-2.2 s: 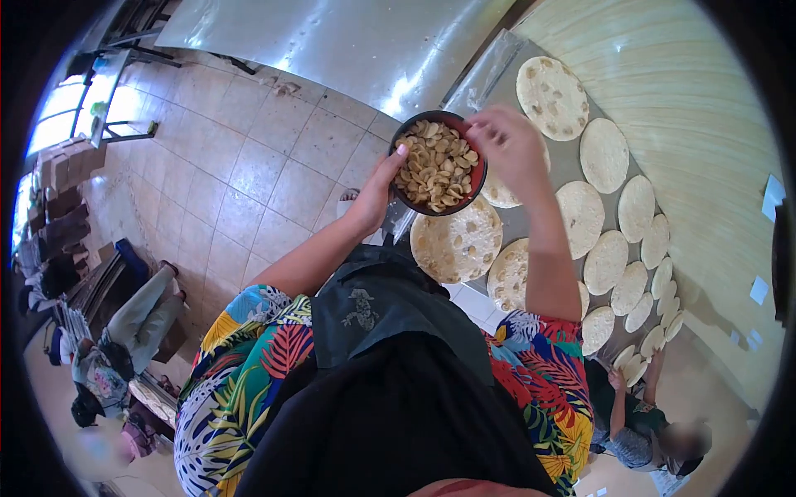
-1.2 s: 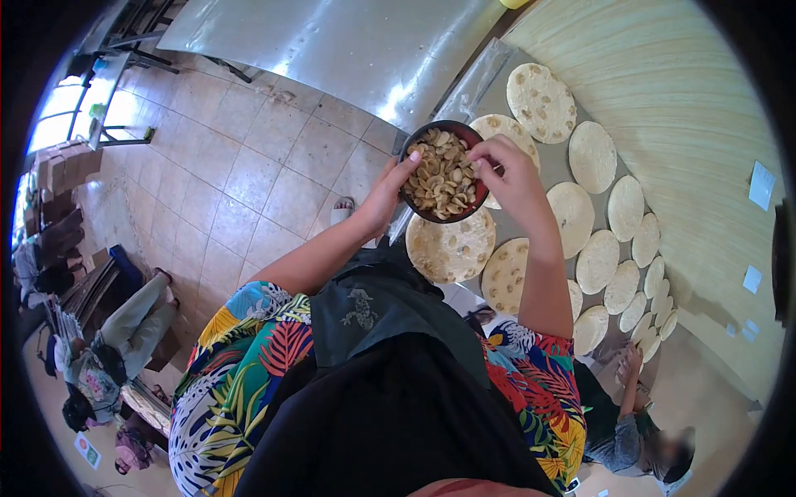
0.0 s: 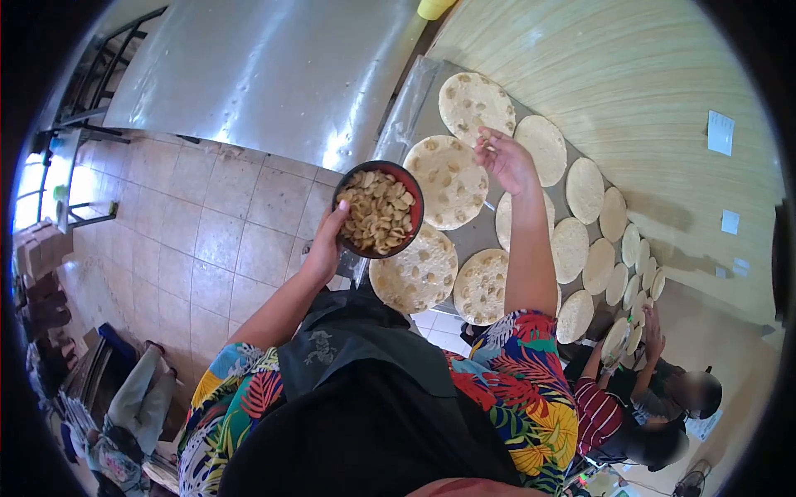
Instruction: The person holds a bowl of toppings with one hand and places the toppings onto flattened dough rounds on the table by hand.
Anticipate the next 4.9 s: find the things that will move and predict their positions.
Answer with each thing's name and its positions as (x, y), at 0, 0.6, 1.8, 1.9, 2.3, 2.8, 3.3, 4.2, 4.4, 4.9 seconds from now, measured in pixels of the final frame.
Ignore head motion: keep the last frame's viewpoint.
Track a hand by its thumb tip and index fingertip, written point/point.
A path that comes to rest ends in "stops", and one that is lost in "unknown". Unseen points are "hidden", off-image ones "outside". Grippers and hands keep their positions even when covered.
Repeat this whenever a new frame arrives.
black and red bowl of sliced mushrooms: (378, 210) (359, 214) (363, 215) (363, 215) (365, 214) (370, 215) (372, 218) (379, 220) (384, 229) (378, 215)
pinch of mushroom slices: (481, 148) (497, 118) (485, 87) (485, 87) (488, 91) (497, 104) hidden hidden hidden hidden
left hand: (342, 203)/(355, 200) (326, 208)/(338, 205) (326, 208)/(345, 209) (326, 209)/(345, 210) (328, 208)/(348, 210) (334, 208)/(353, 210) (335, 210)/(355, 214) (347, 210)/(356, 210) (353, 215)/(364, 216) (343, 201)/(360, 205)
right hand: (492, 138)/(479, 130) (497, 116)/(495, 114) (484, 91)/(482, 87) (483, 90)/(483, 85) (490, 91)/(489, 90) (497, 105)/(498, 107) (478, 103)/(477, 103) (402, 226)/(398, 221) (407, 236)/(404, 229) (436, 199)/(431, 182)

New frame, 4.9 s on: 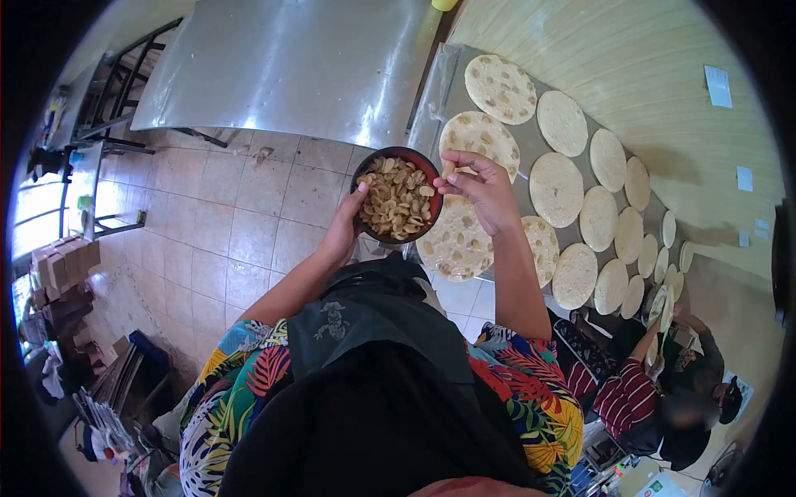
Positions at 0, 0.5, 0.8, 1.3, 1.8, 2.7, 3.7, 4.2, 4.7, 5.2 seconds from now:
black and red bowl of sliced mushrooms: (397, 195) (396, 192) (392, 193) (396, 190) (411, 189) (404, 192) (374, 196) (402, 236) (426, 285) (517, 288)
mushroom slice: (446, 170) (464, 154) (546, 139) (569, 122) stops
left hand: (361, 183)/(379, 187) (358, 184)/(378, 185) (356, 184)/(374, 183) (358, 183)/(381, 183) (376, 183)/(387, 183) (369, 186)/(383, 184) (336, 193)/(356, 192) (366, 223)/(390, 215) (403, 268)/(419, 262) (504, 274)/(506, 269)
right hand: (451, 174)/(445, 158) (468, 152)/(464, 143) (551, 133)/(551, 127) (568, 121)/(568, 120) (464, 155)/(464, 147) (475, 102)/(475, 98) (479, 95)/(483, 94) (420, 233)/(418, 211) (435, 276)/(438, 267) (538, 280)/(535, 268)

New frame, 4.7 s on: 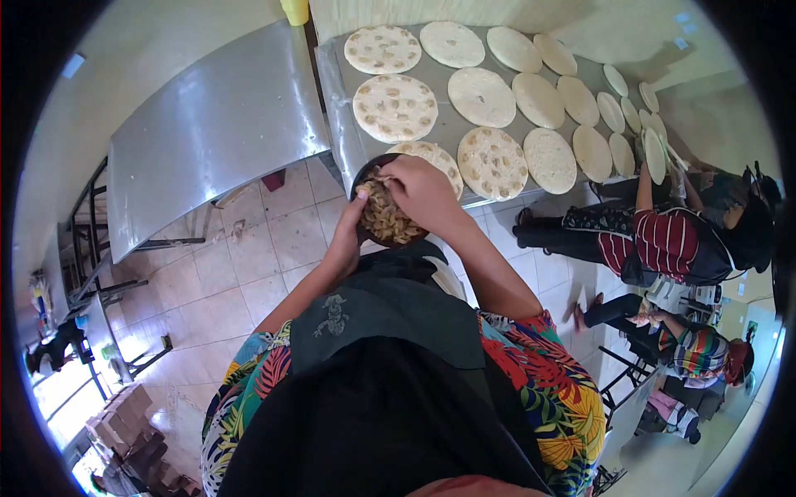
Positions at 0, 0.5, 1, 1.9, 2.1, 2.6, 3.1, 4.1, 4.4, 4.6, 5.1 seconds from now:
black and red bowl of sliced mushrooms: (394, 201) (478, 163) (502, 154) (485, 150) (480, 151) (469, 152) (446, 162) (457, 153) (471, 154) stops
mushroom slice: hidden (478, 139) (502, 136) (493, 131) (494, 117) (496, 83) (445, 94) (455, 94) stops
mushroom slice: hidden hidden hidden hidden hidden hidden hidden hidden (487, 131) (509, 114) (505, 95)
left hand: (361, 191)/(380, 190) (451, 151)/(460, 157) (480, 148)/(487, 151) (460, 150)/(467, 150) (455, 150)/(463, 151) (441, 154)/(449, 153) (418, 167)/(423, 164) (433, 155)/(436, 154) (447, 154)/(451, 154) stops
right hand: (392, 185)/(389, 175) (486, 141)/(478, 135) (509, 134)/(501, 123) (500, 124)/(488, 113) (502, 115)/(489, 106) (500, 79)/(494, 74) (444, 96)/(441, 94) (475, 141)/(477, 132) (492, 133)/(489, 129) (509, 109)/(505, 107) (505, 92)/(504, 93)

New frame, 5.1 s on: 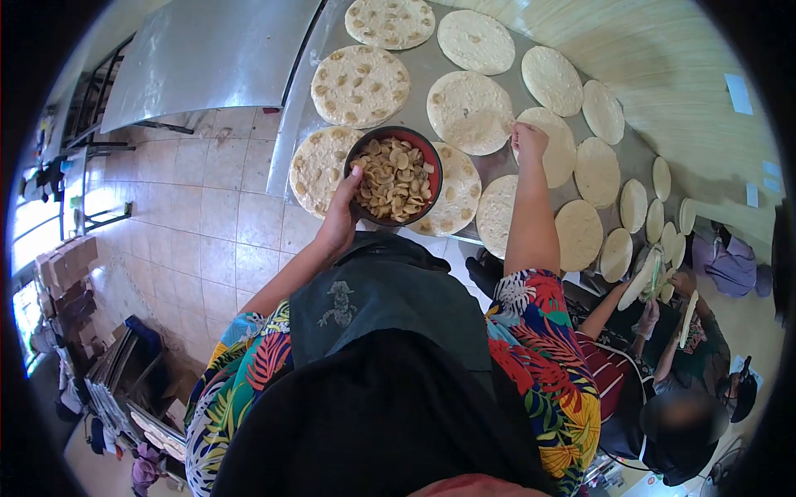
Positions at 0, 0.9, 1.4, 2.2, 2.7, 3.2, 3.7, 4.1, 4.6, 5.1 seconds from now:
black and red bowl of sliced mushrooms: (393, 176) (407, 164) (409, 168) (386, 169) (394, 174) (403, 180) (396, 180) (390, 178) (393, 177) (397, 176)
mushroom slice: hidden hidden (423, 158) (496, 141) stops
pinch of mushroom slices: hidden hidden hidden hidden hidden hidden (479, 109) (481, 107) (478, 121) (471, 123)
left hand: (355, 168)/(376, 166) (372, 154)/(390, 152) (376, 158)/(391, 156) (346, 162)/(365, 162) unknown
right hand: (512, 123)/(512, 123) (430, 178)/(434, 164) (432, 170)/(427, 156) (502, 141)/(498, 136) (495, 131)/(496, 126) (414, 176)/(407, 164) (480, 107)/(481, 104) (480, 106)/(479, 103) (478, 119)/(480, 116) (467, 119)/(468, 116)

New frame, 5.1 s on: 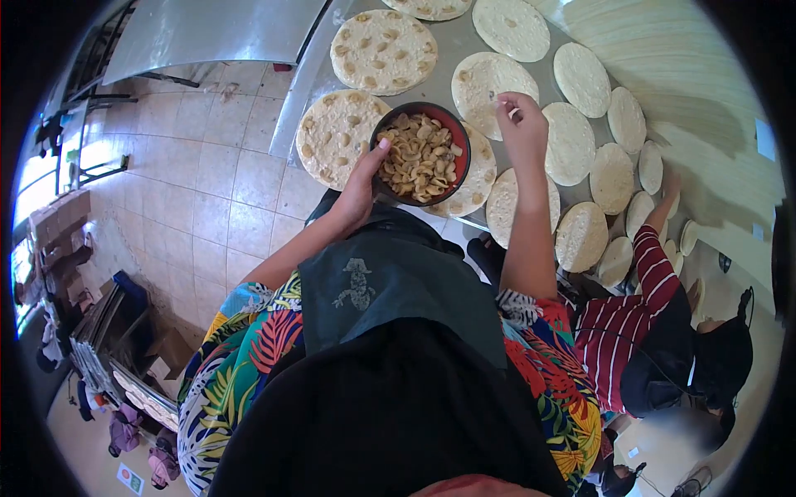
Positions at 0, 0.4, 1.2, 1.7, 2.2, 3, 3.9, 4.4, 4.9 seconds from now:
black and red bowl of sliced mushrooms: (420, 154) (433, 154) (425, 141) (423, 139) (441, 152) (421, 147) (439, 144) (447, 153) (439, 151)
mushroom slice: hidden hidden hidden hidden hidden hidden hidden (472, 146) (526, 101)
left hand: (384, 141)/(403, 142) (401, 141)/(411, 143) (392, 127)/(403, 131) (388, 126)/(399, 128) (404, 134)/(420, 136) (384, 135)/(392, 135) (405, 133)/(415, 133) (417, 139)/(423, 137) (405, 136)/(414, 136)
right hand: (501, 107)/(502, 103) (455, 159)/(463, 145) (514, 89)/(513, 84) (505, 92)/(505, 87) (463, 137)/(457, 127) (510, 75)/(509, 74) (468, 132)/(466, 123) (475, 154)/(477, 144) (527, 103)/(527, 97)

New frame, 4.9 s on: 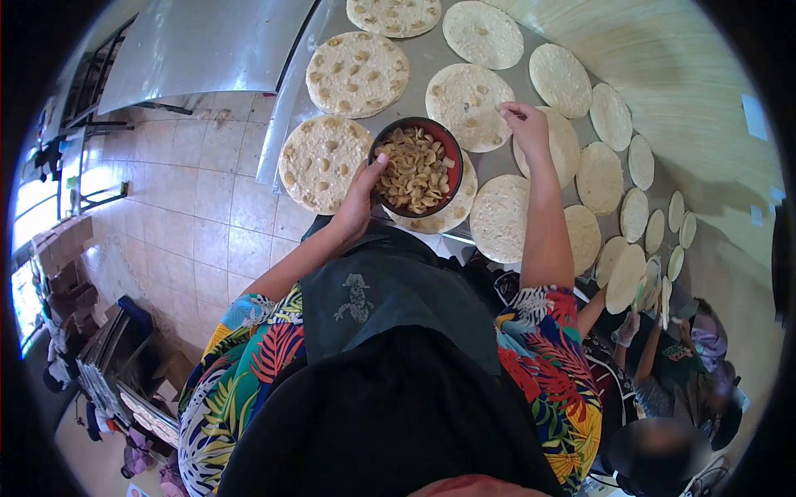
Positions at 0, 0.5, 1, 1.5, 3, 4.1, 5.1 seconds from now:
black and red bowl of sliced mushrooms: (415, 168) (417, 168) (418, 168) (414, 167) (395, 173) (367, 166) (380, 175)
pinch of mushroom slices: hidden hidden hidden hidden (391, 168) (431, 114) (465, 125)
right hand: (501, 111)/(501, 105) (495, 104)/(496, 103) (450, 169)/(450, 159) (455, 168)/(453, 154) (398, 173)/(397, 167) (434, 121)/(431, 116) (463, 130)/(467, 132)

